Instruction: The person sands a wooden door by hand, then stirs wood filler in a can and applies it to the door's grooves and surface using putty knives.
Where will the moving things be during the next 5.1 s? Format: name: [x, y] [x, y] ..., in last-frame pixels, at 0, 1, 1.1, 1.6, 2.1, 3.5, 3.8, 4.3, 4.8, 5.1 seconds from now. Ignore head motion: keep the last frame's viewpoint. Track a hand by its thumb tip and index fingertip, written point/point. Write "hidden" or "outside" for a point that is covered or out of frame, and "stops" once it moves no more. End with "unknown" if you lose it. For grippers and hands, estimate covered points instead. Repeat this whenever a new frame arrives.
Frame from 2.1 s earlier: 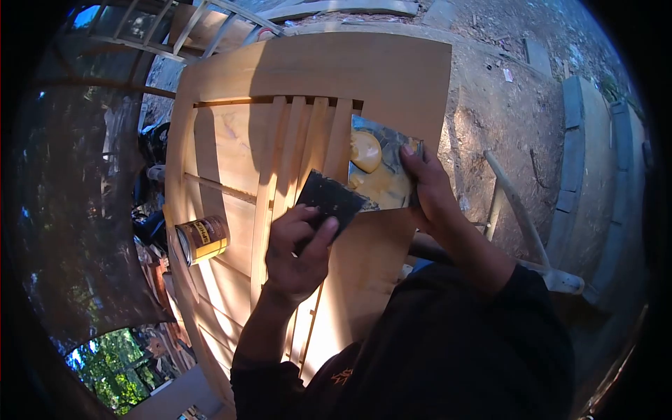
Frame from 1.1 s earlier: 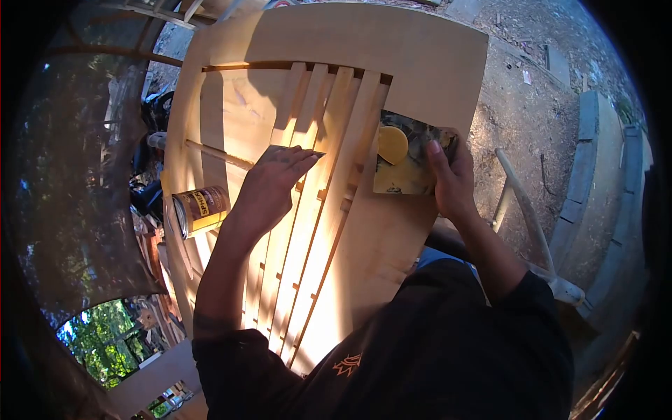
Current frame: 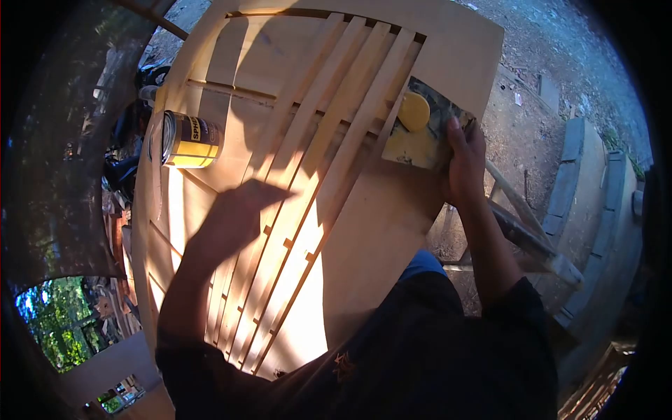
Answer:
dark flat putty scraper: [269, 192] [286, 121] [290, 119] [303, 191] [294, 150] [292, 160] [243, 254] [276, 185] [257, 185] [280, 138]
wide metal scraper with yellow filler: [424, 126] [423, 128] [423, 128] [422, 181] [424, 176] [415, 165] [415, 165] [416, 166] stops
left hand: [261, 206]/[289, 190] [272, 120]/[294, 91] [279, 124]/[296, 91] [306, 222]/[324, 205] [271, 169]/[312, 145] [273, 177]/[303, 160] [244, 272]/[271, 260] [269, 201]/[297, 187] [245, 197]/[275, 174] [277, 131]/[294, 108]
right hand: [453, 118]/[448, 107] [451, 117]/[444, 106] [449, 120]/[442, 110] [456, 168]/[443, 155] [452, 168]/[447, 157] [443, 159]/[440, 145] [441, 157]/[438, 144] [442, 161]/[438, 149] stops

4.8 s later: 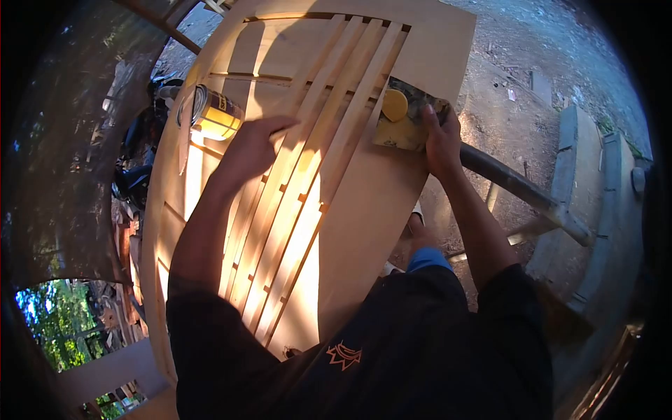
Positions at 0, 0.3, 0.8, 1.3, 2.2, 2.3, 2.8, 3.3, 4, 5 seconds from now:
dark flat putty scraper: [279, 128] [299, 95] [279, 193] [311, 135] [368, 36] [370, 31] [390, 9] [286, 272] [262, 342] [252, 219]
wide metal scraper with yellow filler: [408, 117] [408, 116] [411, 54] [415, 49] [422, 28] [422, 27] [446, 43] [375, 244] [312, 309] [356, 214]
left hand: [269, 138]/[295, 120] [296, 88]/[309, 74] [286, 198]/[280, 189] [313, 130]/[307, 131] [366, 27]/[366, 36] [370, 21]/[368, 30] [386, 16]/[396, 2] [278, 289]/[304, 281] [251, 351]/[274, 346] [235, 231]/[260, 213]
right hand: [427, 106]/[424, 99] [429, 105]/[424, 100] [428, 39]/[423, 36] [430, 34]/[429, 36] [440, 24]/[435, 27] [441, 24]/[437, 26] [467, 37]/[457, 38] [404, 237]/[400, 211] [332, 307]/[332, 290] [378, 204]/[377, 193]

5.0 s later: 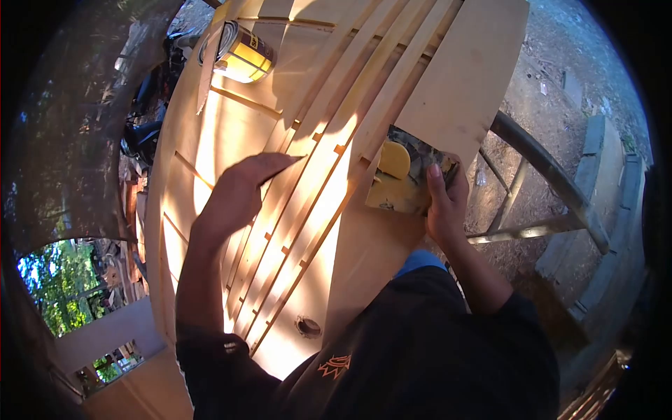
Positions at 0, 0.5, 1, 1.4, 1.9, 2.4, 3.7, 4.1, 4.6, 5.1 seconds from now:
dark flat putty scraper: [284, 165] [311, 118] [331, 111] [300, 165] [272, 228] [288, 167] [314, 130] [316, 137] [327, 106] [326, 92]
wide metal scraper with yellow filler: [407, 172] [411, 164] [410, 166] [406, 169] [433, 177] [437, 63] [433, 65] [433, 67] [434, 65] [430, 60]
left hand: [261, 178]/[294, 159] [315, 139]/[339, 123] [314, 121]/[337, 107] [290, 194]/[318, 160] [269, 248]/[272, 216] [281, 178]/[291, 164] [312, 137]/[304, 126] [315, 139]/[305, 132] [330, 106]/[322, 109] [322, 92]/[321, 95]
right hand: [435, 164]/[432, 152] [439, 163]/[440, 146] [437, 161]/[437, 145] [436, 158]/[428, 146] [465, 166]/[459, 144] [452, 41]/[445, 39] [448, 44]/[445, 49] [450, 48]/[446, 53] [452, 47]/[447, 55] [447, 41]/[443, 48]

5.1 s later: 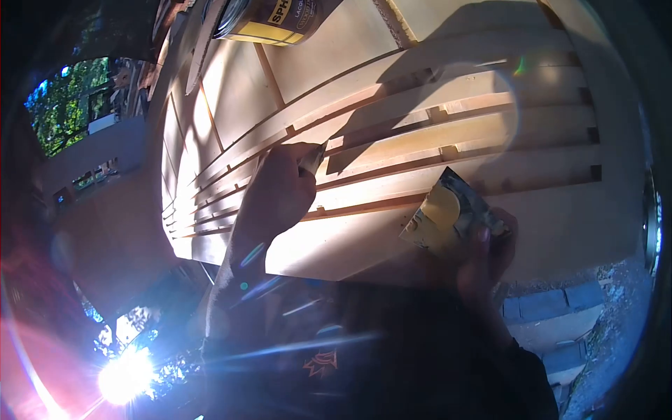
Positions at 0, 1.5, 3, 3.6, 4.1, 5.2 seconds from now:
dark flat putty scraper: [313, 160] [240, 283] [214, 213] [212, 213] [220, 213] [269, 239]
wide metal scraper with yellow filler: [449, 215] [321, 240] [364, 217] [356, 221] [355, 221] [364, 211]
left hand: [301, 169]/[313, 150] [244, 296]/[242, 280] [213, 218]/[215, 205] [210, 216]/[211, 202] [216, 224]/[215, 204] [283, 256]/[268, 239]
right hand: [486, 228]/[485, 211] [335, 243]/[341, 219] [380, 218]/[390, 197] [375, 221]/[384, 198] [375, 220]/[383, 198] [386, 218]/[394, 182]

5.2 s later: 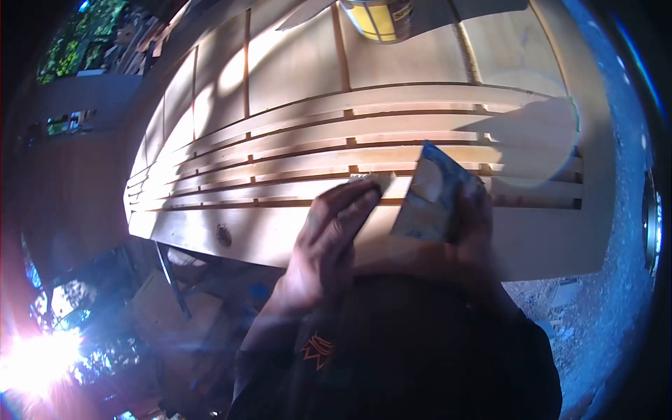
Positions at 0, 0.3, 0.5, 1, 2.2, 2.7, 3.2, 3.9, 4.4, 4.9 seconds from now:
dark flat putty scraper: [357, 197] [315, 213] [186, 189] [205, 184] [245, 174] [249, 181] [308, 240] [292, 253] [263, 188] [303, 182]
wide metal scraper with yellow filler: [433, 195] [421, 208] [454, 214] [492, 218] [478, 218] [474, 213] [429, 217] [398, 204] [414, 187] [419, 184]
left hand: [354, 223]/[373, 191] [315, 244]/[332, 224] [186, 206]/[189, 178] [206, 191]/[210, 175] [235, 179]/[256, 169] [241, 185]/[267, 175] [313, 260]/[322, 240] [284, 261]/[300, 233] [273, 199]/[274, 169] [316, 198]/[318, 164]
right hand: [457, 202]/[461, 176] [457, 202]/[451, 185] [481, 218]/[484, 203] [514, 227]/[519, 215] [501, 224]/[504, 210] [487, 228]/[501, 213] [464, 216]/[455, 204] [433, 203]/[430, 187] [440, 190]/[440, 173] [450, 186]/[452, 171]

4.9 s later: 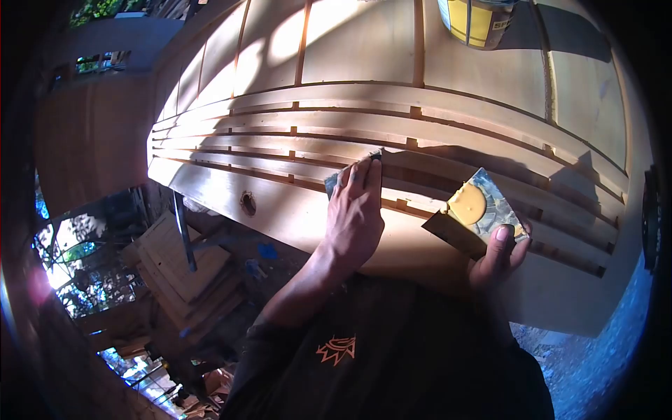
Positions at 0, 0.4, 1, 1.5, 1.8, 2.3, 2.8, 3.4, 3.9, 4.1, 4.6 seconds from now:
dark flat putty scraper: [354, 176] [362, 176] [353, 176] [378, 189] [402, 204] [418, 232] [368, 177] [351, 164] [347, 160] [350, 157] [441, 225]
wide metal scraper with yellow filler: [475, 214] [490, 212] [500, 210] [502, 210] [495, 209] [502, 217] [499, 213] [493, 208] [495, 208] [499, 211] [489, 209]
left hand: [364, 197]/[375, 162] [372, 195]/[381, 161] [368, 195]/[380, 159] [379, 211]/[402, 174] [384, 221]/[415, 193] [414, 240]/[455, 221] [369, 197]/[395, 165] [349, 186]/[363, 156] [323, 161]/[358, 159] [328, 151]/[364, 156] [398, 263]/[441, 242]
right hand: [505, 228]/[508, 210] [520, 230]/[523, 212] [531, 228]/[533, 211] [530, 230]/[531, 211] [525, 222]/[520, 206] [526, 232]/[527, 214] [522, 227]/[522, 211] [520, 221]/[516, 208] [522, 221]/[520, 204] [524, 224]/[522, 208] [517, 216]/[509, 207]

